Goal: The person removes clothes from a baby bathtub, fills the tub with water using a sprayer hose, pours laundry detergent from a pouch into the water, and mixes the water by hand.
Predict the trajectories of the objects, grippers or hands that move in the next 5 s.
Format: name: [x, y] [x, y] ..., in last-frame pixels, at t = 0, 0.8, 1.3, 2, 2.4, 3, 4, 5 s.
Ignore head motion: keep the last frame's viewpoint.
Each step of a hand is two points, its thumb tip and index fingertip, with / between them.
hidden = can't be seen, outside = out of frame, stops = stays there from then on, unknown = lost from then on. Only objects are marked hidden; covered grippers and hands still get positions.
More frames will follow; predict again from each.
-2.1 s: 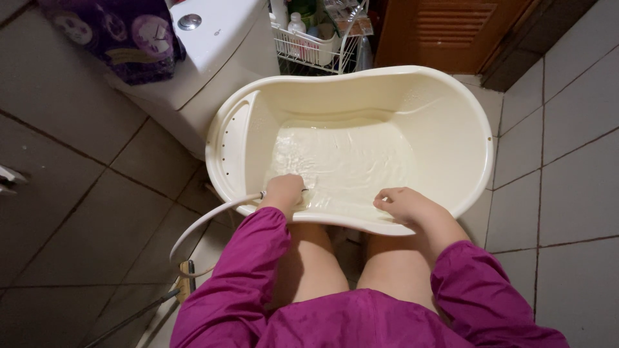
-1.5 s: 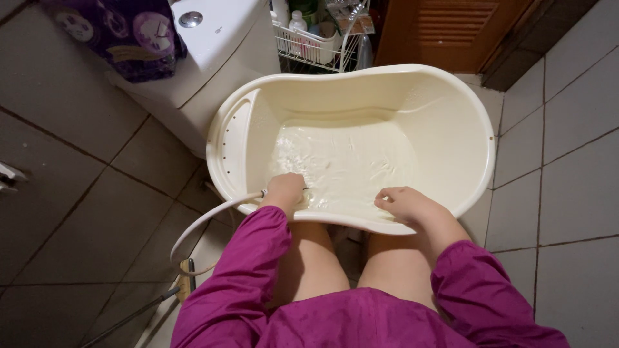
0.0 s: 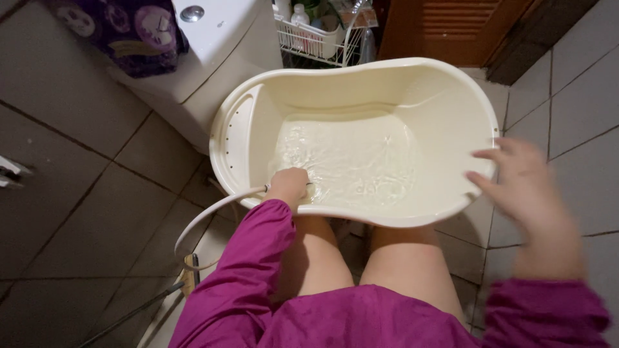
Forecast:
cream plastic baby bathtub: [354, 142] [347, 134] [356, 120] [359, 105] [362, 111] [356, 105] stops
white handheld sprayer with hose: [293, 186] [297, 157] [300, 153] [297, 149] [301, 157] [296, 146] [303, 163] [304, 166]
left hand: [299, 193]/[299, 187] [319, 164]/[307, 159] [322, 156]/[308, 151] [320, 150]/[308, 145] [316, 169]/[310, 157] [325, 143]/[301, 146] [309, 176]/[308, 170] [311, 179]/[309, 174]
right hand: [462, 177]/[472, 159] [369, 208]/[360, 196] [387, 176]/[382, 169] [386, 175]/[381, 165] [389, 190]/[382, 175] [379, 145]/[381, 146] [378, 141]/[382, 145] [369, 159]/[374, 156]

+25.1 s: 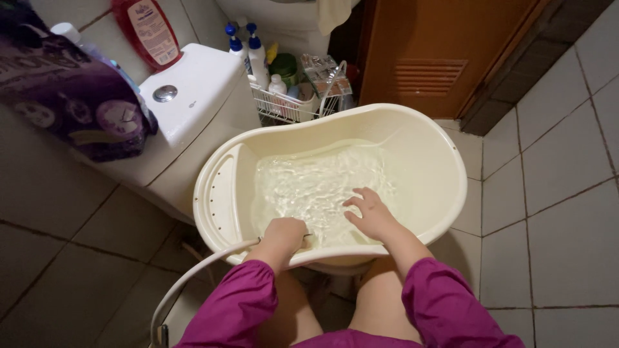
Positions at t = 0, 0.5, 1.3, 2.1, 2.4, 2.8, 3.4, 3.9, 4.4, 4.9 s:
white handheld sprayer with hose: [290, 235] [287, 212] [284, 181] [251, 221] [256, 218] [268, 222] outside outside outside outside
purple laundry detergent pouch: [68, 83] [68, 83] [68, 83] [68, 83] [68, 83] [68, 83] [68, 83] [68, 83] [68, 83] [48, 79]
left hand: [303, 244]/[297, 240] [307, 221]/[295, 215] [308, 188]/[292, 182] [273, 233]/[267, 214] [285, 216]/[265, 218] [294, 229]/[282, 219] outside outside outside [111, 86]/[29, 88]
right hand: [347, 215]/[346, 205] [362, 197]/[362, 192] [372, 202]/[375, 193] [359, 212]/[361, 203] [355, 212]/[357, 206] [350, 216]/[351, 207] [335, 213]/[335, 202] [324, 207]/[326, 197] [308, 198]/[312, 191] [319, 201]/[320, 196]

